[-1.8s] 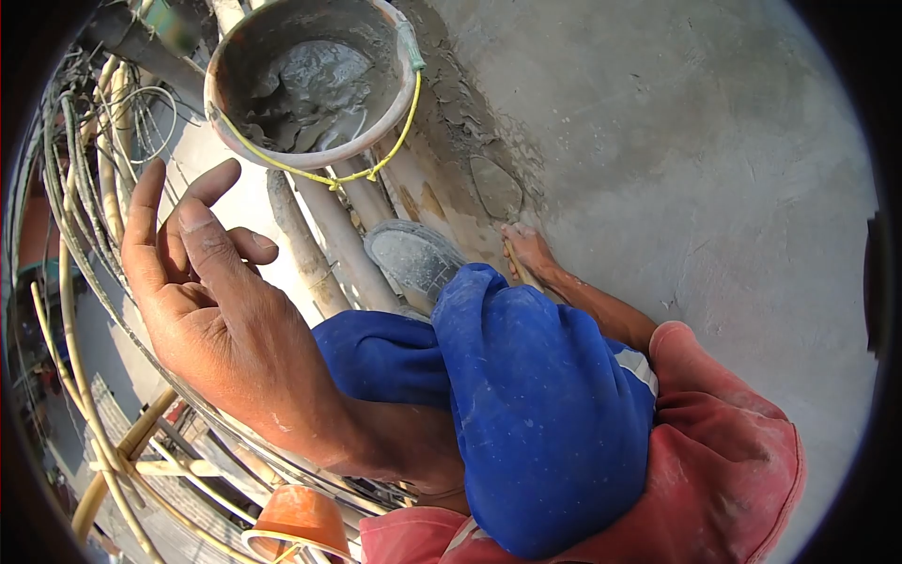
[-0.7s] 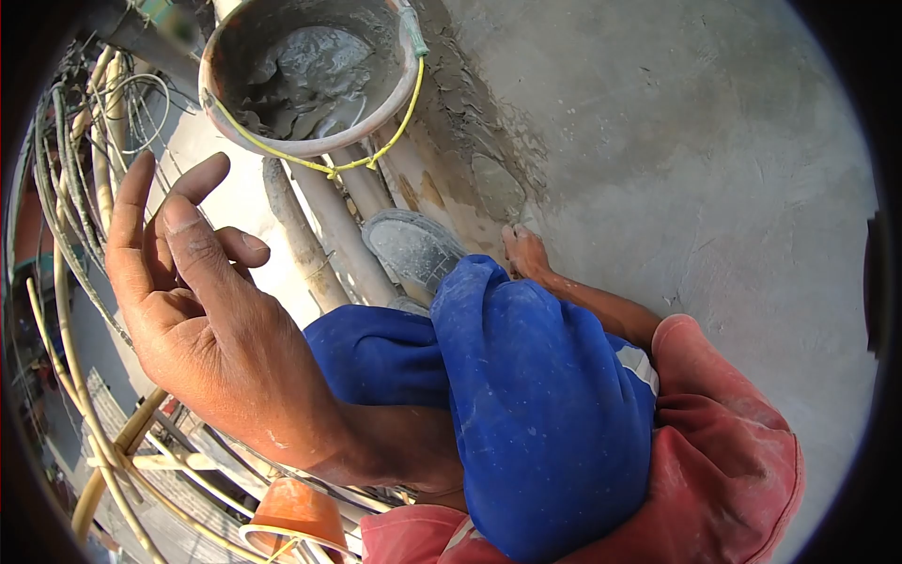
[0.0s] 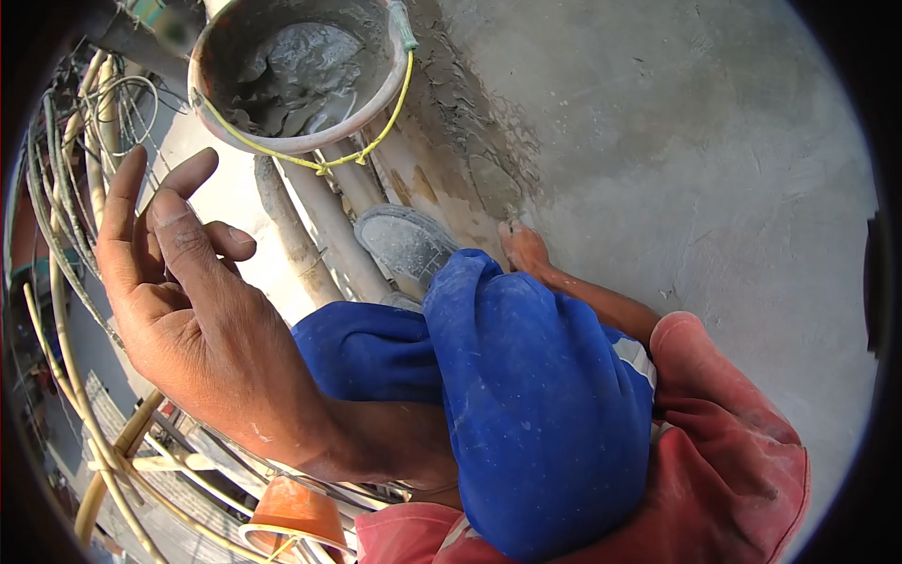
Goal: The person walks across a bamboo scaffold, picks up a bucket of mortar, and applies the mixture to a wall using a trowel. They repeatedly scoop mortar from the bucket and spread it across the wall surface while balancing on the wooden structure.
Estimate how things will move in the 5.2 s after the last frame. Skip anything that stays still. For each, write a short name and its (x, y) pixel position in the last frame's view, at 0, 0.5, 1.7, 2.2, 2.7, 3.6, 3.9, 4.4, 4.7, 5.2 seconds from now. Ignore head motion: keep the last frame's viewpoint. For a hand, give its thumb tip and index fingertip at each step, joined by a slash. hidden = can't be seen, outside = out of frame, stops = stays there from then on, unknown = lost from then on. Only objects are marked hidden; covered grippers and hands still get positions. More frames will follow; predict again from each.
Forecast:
steel trowel with wooden handle: (502, 197) (518, 67) (319, 31) (520, 132) (523, 230) (549, 217) (515, 219) (527, 213) (546, 216) (504, 199)
left hand: (172, 181)/(147, 159) (166, 184)/(140, 163) (166, 204)/(135, 189) (176, 197)/(145, 182) (187, 194)/(163, 169) (197, 186)/(178, 157) unknown
right hand: (502, 229)/(512, 240) (514, 136)/(524, 137) (375, 60)/(376, 30) (517, 180)/(528, 175) (514, 252)/(516, 257) (539, 249)/(541, 256) (511, 252)/(523, 253) (510, 243)/(519, 251) (528, 246)/(537, 257) (493, 230)/(503, 241)

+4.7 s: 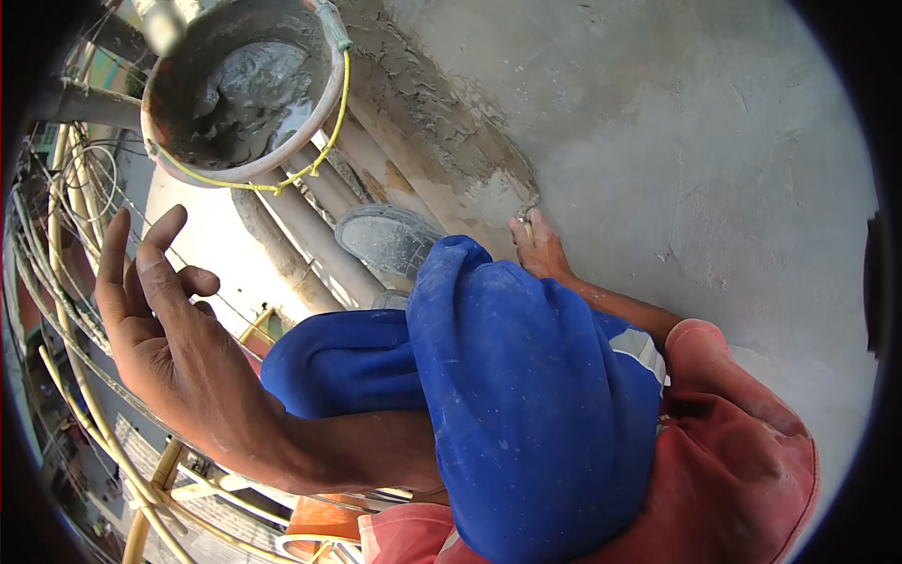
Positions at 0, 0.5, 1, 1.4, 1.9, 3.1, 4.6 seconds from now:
steel trowel with wooden handle: (526, 189) (480, 178) (457, 142) (469, 162) (448, 127) (230, 119) (456, 125)
left hand: (143, 246)/(134, 213) (139, 250)/(125, 225) (137, 248)/(120, 232) (139, 237)/(123, 218) (140, 246)/(126, 221) (130, 258)/(119, 236) (124, 270)/(118, 244)
right hand: (511, 223)/(524, 233) (474, 213)/(487, 222) (459, 177)/(478, 181) (476, 193)/(496, 198) (453, 158)/(472, 172) (270, 100)/(268, 97) (458, 160)/(466, 168)

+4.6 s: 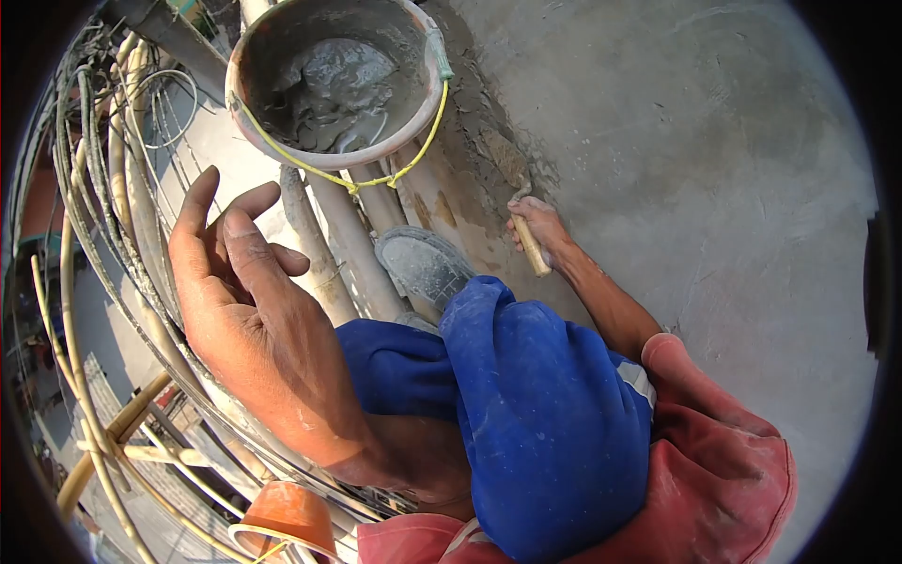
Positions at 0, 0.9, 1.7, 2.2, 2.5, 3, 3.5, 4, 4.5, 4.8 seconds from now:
steel trowel with wooden handle: (514, 176) (499, 194) (469, 108) (470, 116) (473, 116) (484, 138) (468, 120) (466, 104) (445, 113) (450, 108)
left hand: (235, 207)/(215, 179) (246, 201)/(231, 172) (234, 237)/(232, 203) (221, 252)/(209, 208) (221, 259)/(211, 212) (240, 253)/(221, 201) (235, 238)/(224, 200) (256, 224)/(237, 187) (279, 215)/(255, 175) (277, 216)/(246, 185)
right hand: (509, 208)/(514, 217) (496, 225)/(510, 230) (493, 107)/(492, 102) (469, 104)/(467, 98) (480, 98)/(483, 94) (480, 172)/(501, 175) (453, 143)/(467, 155) (448, 127)/(464, 134) (439, 138)/(449, 135) (443, 136)/(453, 135)

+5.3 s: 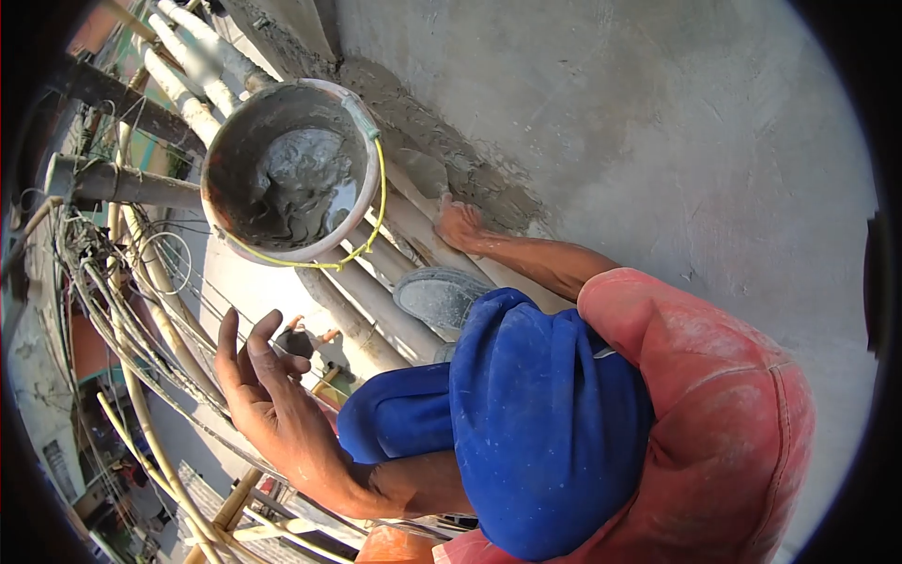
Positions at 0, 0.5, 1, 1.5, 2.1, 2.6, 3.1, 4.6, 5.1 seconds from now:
steel trowel with wooden handle: (430, 180) (455, 173) (464, 185) (484, 206) (504, 231) (450, 198) (440, 164) (302, 162) (301, 153)
left hand: (255, 335)/(235, 313) (256, 335)/(236, 311) (262, 330)/(240, 306) (267, 331)/(248, 301) (259, 331)/(240, 307) (266, 358)/(246, 335) (266, 373)/(246, 348) (608, 347)/(528, 306) (569, 316)/(494, 270)
right hand: (442, 210)/(449, 197) (462, 216)/(477, 206) (469, 229)/(484, 221) (489, 244)/(502, 234) (522, 263)/(526, 252) (467, 188)/(468, 183) (424, 153)/(417, 148) (302, 129)/(291, 133) (283, 122)/(269, 117)

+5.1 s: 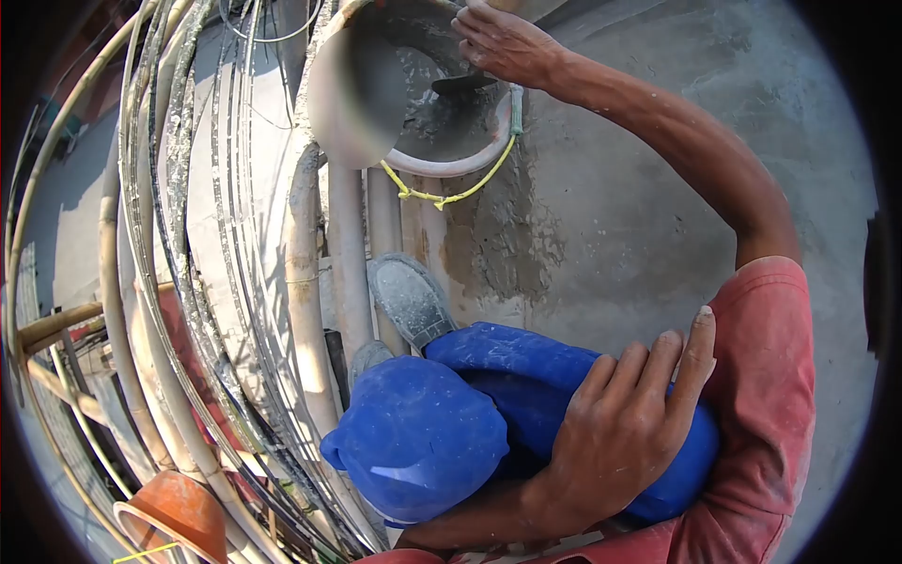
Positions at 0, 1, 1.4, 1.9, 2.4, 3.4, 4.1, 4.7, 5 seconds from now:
steel trowel with wooden handle: (468, 82) (555, 86) (543, 241) (505, 234) (482, 209) (503, 284) (503, 268) (497, 277) (469, 250)
left hand: (692, 365)/(696, 308) (668, 373)/(684, 311) (672, 376)/(682, 318) (673, 370)/(674, 307) (669, 362)/(666, 301) (670, 364)/(666, 301) (659, 355)/(665, 300) stops
right hand: (491, 50)/(484, 34) (597, 66)/(579, 54) (571, 194)/(557, 194) (523, 213)/(517, 210) (502, 193)/(497, 189) (531, 313)/(531, 309) (516, 252)/(510, 247) (511, 261)/(508, 255) (495, 254)/(492, 247)

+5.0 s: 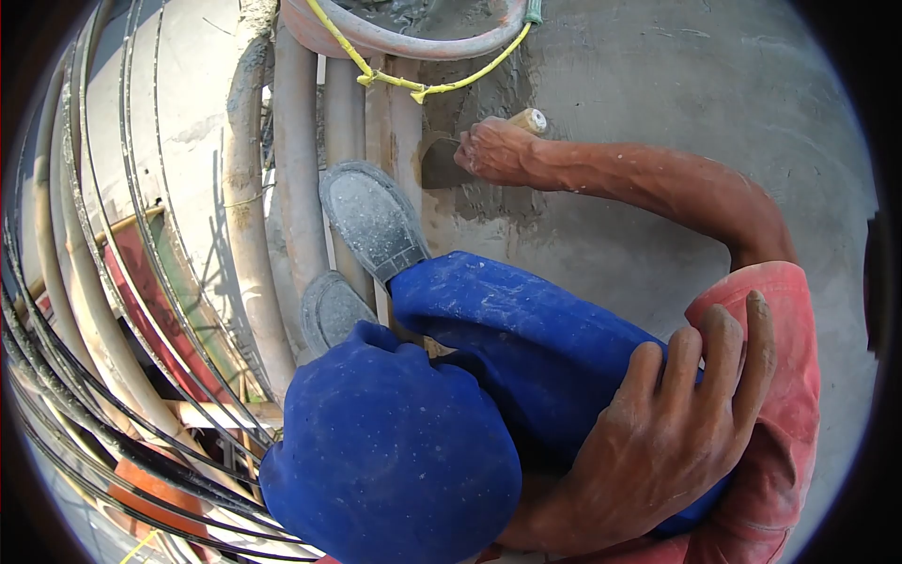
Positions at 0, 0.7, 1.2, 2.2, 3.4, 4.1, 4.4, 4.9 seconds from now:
steel trowel with wooden handle: (450, 161) (484, 171) (460, 163) (482, 156) (474, 110) outside (527, 15) (505, 51)
left hand: (718, 369)/(737, 298) (720, 363)/(733, 286) (714, 366)/(729, 294) (713, 359)/(728, 287) (713, 363)/(727, 293) (709, 354)/(735, 285) (707, 364)/(741, 301) (711, 344)/(723, 279)
right hand: (481, 168)/(478, 160) (506, 147)/(501, 137) (479, 139)/(474, 134) (484, 115)/(483, 104) (509, 97)/(499, 90) (517, 10)/(517, 5) (528, 16)/(527, 17) (481, 69)/(489, 72)

